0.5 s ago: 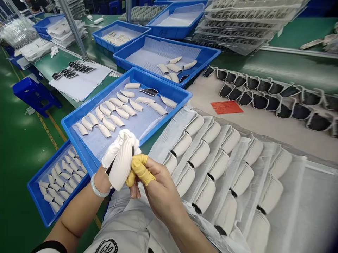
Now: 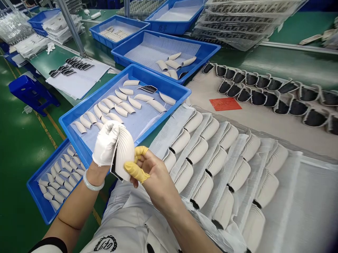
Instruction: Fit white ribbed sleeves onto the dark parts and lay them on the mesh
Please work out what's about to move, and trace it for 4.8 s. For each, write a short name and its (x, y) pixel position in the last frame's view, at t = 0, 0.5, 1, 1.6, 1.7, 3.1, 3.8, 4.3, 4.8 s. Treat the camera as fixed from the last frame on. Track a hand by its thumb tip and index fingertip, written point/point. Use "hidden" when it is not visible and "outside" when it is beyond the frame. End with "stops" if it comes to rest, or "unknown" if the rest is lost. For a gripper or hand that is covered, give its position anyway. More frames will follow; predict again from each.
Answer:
white ribbed shell assembly: (124, 155) (125, 155) (128, 154) (132, 158) (132, 158) (135, 156) (134, 159) (139, 158) (136, 159)
right hand: (120, 164)/(129, 162) (135, 149)/(129, 156) (128, 162)/(124, 149) (142, 164)/(126, 167) (141, 165)/(125, 164) (147, 158)/(128, 164) (144, 161)/(128, 163) (142, 159)/(133, 163) (140, 156)/(125, 156)

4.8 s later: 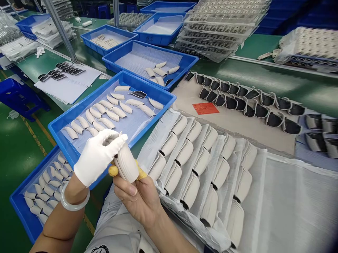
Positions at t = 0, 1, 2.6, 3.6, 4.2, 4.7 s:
white ribbed shell assembly: (127, 163) (141, 166) (265, 165) stops
white ribbed half shell: (99, 126) (99, 126) (99, 126) (99, 126) (102, 125) (105, 150)
left hand: (126, 135)/(122, 139) (139, 140)/(135, 137) (330, 160)/(326, 150) unknown
right hand: (130, 160)/(116, 162) (137, 175)/(138, 161) outside/(316, 199) (167, 133)/(162, 130) (101, 130)/(103, 127) (108, 149)/(106, 142)

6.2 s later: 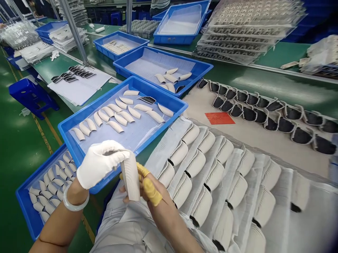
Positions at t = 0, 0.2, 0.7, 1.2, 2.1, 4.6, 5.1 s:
white ribbed half shell: (127, 177) (127, 177) (125, 182) (119, 179) (110, 181) (112, 172) (121, 172)
white ribbed half shell: (133, 177) (134, 176) (132, 180) (126, 179) (118, 180) (120, 178) (127, 170)
left hand: (127, 153)/(126, 154) (129, 157)/(127, 158) (132, 155)/(127, 156) (128, 148)/(125, 149) (119, 147)/(119, 151) unknown
right hand: (140, 175)/(123, 170) (130, 184)/(127, 167) (125, 186)/(125, 173) (116, 203)/(117, 170) (116, 176)/(131, 191) (125, 175)/(116, 171) (114, 186)/(125, 180)

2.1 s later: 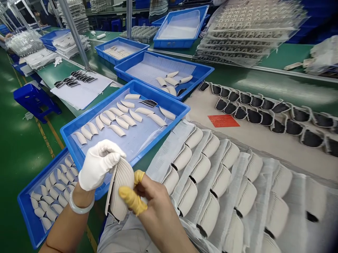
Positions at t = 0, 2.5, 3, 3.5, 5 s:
white ribbed half shell: (112, 188) (114, 177) (122, 178) (127, 184) (126, 185)
white ribbed half shell: (121, 188) (122, 181) (128, 174) (117, 185) (134, 180)
right hand: (118, 183)/(134, 198) (128, 183)/(118, 178) (116, 194)/(128, 187) (140, 175)/(138, 191) (134, 188)/(123, 169)

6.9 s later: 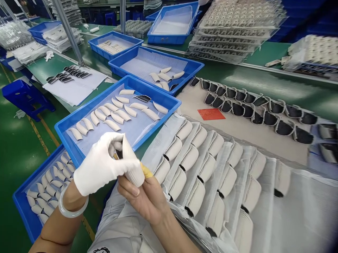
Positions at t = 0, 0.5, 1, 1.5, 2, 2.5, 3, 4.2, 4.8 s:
white ribbed half shell: (132, 163) (130, 166) (131, 161) (136, 165) (154, 179) (192, 183) (297, 215) (276, 209) (276, 209)
white ribbed half shell: (136, 161) (134, 163) (135, 158) (142, 162) (163, 176) (201, 181) (314, 221) (279, 209) (279, 209)
left hand: (133, 158)/(124, 138) (127, 142)/(121, 140) (123, 144)/(123, 140) (132, 144)/(129, 144) (162, 151)/(153, 145) (193, 153)/(176, 158) (305, 188)/(287, 187) (144, 108)/(141, 106) (108, 123)/(106, 124)
right hand: (133, 158)/(127, 166) (132, 162)/(120, 163) (142, 161)/(128, 160) (149, 172)/(134, 160) (163, 187)/(157, 169) (249, 206)/(229, 211) (309, 242)/(322, 251) (260, 194)/(251, 188) (115, 118)/(117, 115)

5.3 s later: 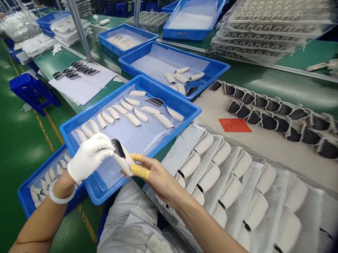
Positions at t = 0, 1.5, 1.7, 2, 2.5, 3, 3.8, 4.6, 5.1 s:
white ribbed half shell: (118, 148) (129, 195) (132, 196) (133, 197) (133, 194) (137, 199) (129, 205) (128, 192) (128, 195)
white ribbed half shell: (125, 163) (140, 195) (142, 195) (142, 198) (143, 195) (147, 202) (140, 209) (118, 198) (138, 193)
left hand: (112, 149)/(114, 152) (139, 169)/(132, 170) (143, 175)/(135, 169) (142, 167)/(134, 169) (140, 160)/(131, 171) (144, 167)/(141, 169) (137, 166)/(136, 167) (127, 151)/(128, 164) unknown
right hand: (128, 164)/(122, 159) (132, 208)/(129, 179) (135, 207)/(129, 185) (135, 211)/(130, 195) (132, 208)/(132, 196) (146, 190)/(138, 207) (149, 209)/(127, 185) (126, 212)/(138, 211) (132, 210)/(136, 214)

